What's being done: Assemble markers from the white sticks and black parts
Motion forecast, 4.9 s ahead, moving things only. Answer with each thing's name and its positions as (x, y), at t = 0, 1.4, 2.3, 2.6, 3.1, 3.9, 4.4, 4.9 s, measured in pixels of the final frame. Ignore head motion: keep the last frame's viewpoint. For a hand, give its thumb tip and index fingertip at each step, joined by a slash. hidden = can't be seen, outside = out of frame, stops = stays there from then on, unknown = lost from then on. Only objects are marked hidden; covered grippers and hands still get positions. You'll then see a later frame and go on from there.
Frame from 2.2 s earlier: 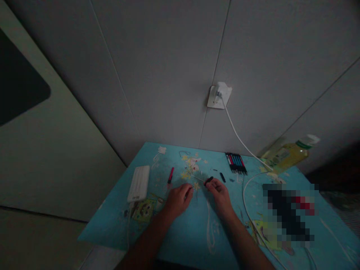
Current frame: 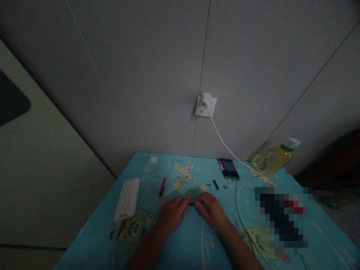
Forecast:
black marker grip section: (192, 204) (188, 198) (190, 199) (191, 202) (191, 201) (192, 195) (194, 197) (191, 203)
left hand: (188, 206)/(188, 207) (186, 203)/(188, 197) (186, 204)/(189, 196) (186, 204)/(191, 197) (186, 204)/(191, 197) (181, 192)/(177, 181) (183, 193)/(177, 181) (180, 193)/(174, 179)
right hand: (196, 204)/(194, 204) (215, 188)/(214, 186) (196, 198)/(195, 200) (196, 199)/(196, 210) (194, 203)/(194, 203) (197, 198)/(193, 207) (197, 199)/(193, 198) (197, 204)/(191, 213)

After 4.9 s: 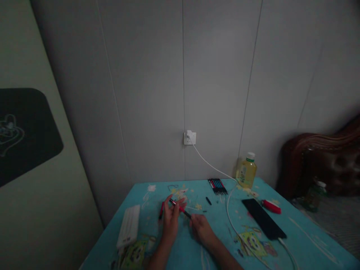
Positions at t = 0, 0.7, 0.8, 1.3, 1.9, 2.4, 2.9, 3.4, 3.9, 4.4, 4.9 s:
red marker barrel: (179, 208) (179, 215) (180, 215) (184, 212) (192, 202) (198, 205) (201, 210) (198, 210) (188, 208) (208, 184) (207, 183)
black marker grip section: (187, 214) (183, 224) (184, 222) (192, 208) (200, 193) (206, 196) (203, 197) (203, 200) (200, 207) hidden hidden
left hand: (177, 204)/(172, 195) (178, 211)/(174, 201) (179, 211)/(175, 201) (185, 213)/(179, 200) (191, 207)/(193, 209) (194, 212)/(196, 209) (199, 223)/(204, 220) (197, 221)/(198, 215) (189, 211)/(190, 208) (184, 209)/(187, 208) (187, 211)/(190, 213)
right hand: (192, 214)/(189, 228) (184, 228)/(183, 233) (185, 226)/(183, 229) (187, 224)/(183, 222) (199, 193)/(197, 194) (204, 195)/(202, 202) (202, 196)/(199, 203) (200, 202)/(197, 202) (198, 208)/(195, 205) (210, 185)/(207, 181) (211, 189)/(210, 189)

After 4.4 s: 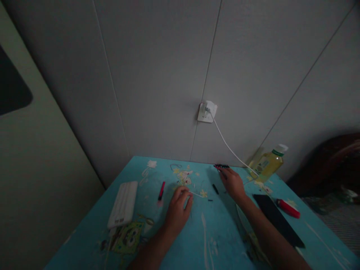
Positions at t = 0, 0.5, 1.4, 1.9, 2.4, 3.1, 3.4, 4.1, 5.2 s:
red marker barrel: (161, 191) (161, 191) (165, 188) (167, 186) (181, 187) (191, 200) (192, 198) (183, 186) (193, 197)
left hand: (190, 197)/(194, 197) (193, 200)/(196, 202) (168, 185)/(166, 183) (167, 185)/(166, 186) (184, 187)/(186, 185) (195, 195)/(196, 191) (196, 198)/(199, 196) (184, 186)/(186, 183) (194, 201)/(195, 202)
right hand: (222, 173)/(218, 168) (220, 176)/(218, 175) (202, 204)/(198, 203) (212, 197)/(208, 193) (196, 185)/(196, 187) (206, 188)/(204, 186) (202, 193)/(200, 192) (200, 197)/(198, 194) (199, 195)/(196, 196)

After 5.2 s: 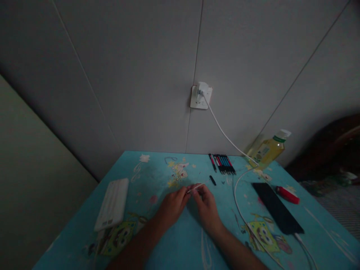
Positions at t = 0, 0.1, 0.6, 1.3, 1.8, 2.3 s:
white refill stick: (195, 187) (194, 188) (181, 177) (175, 188) (190, 193) (190, 193)
small dark spring: hidden hidden hidden (199, 185) (196, 190) (194, 191)
left hand: (189, 196)/(190, 195) (188, 195)/(190, 196) (182, 186)/(180, 194) (177, 189)/(177, 189) (190, 196)/(190, 200) (190, 195)/(189, 200)
right hand: (193, 190)/(190, 191) (191, 191)/(188, 191) (207, 192)/(205, 188) (201, 189)/(197, 187) (199, 190)/(197, 189) (197, 191)/(195, 189)

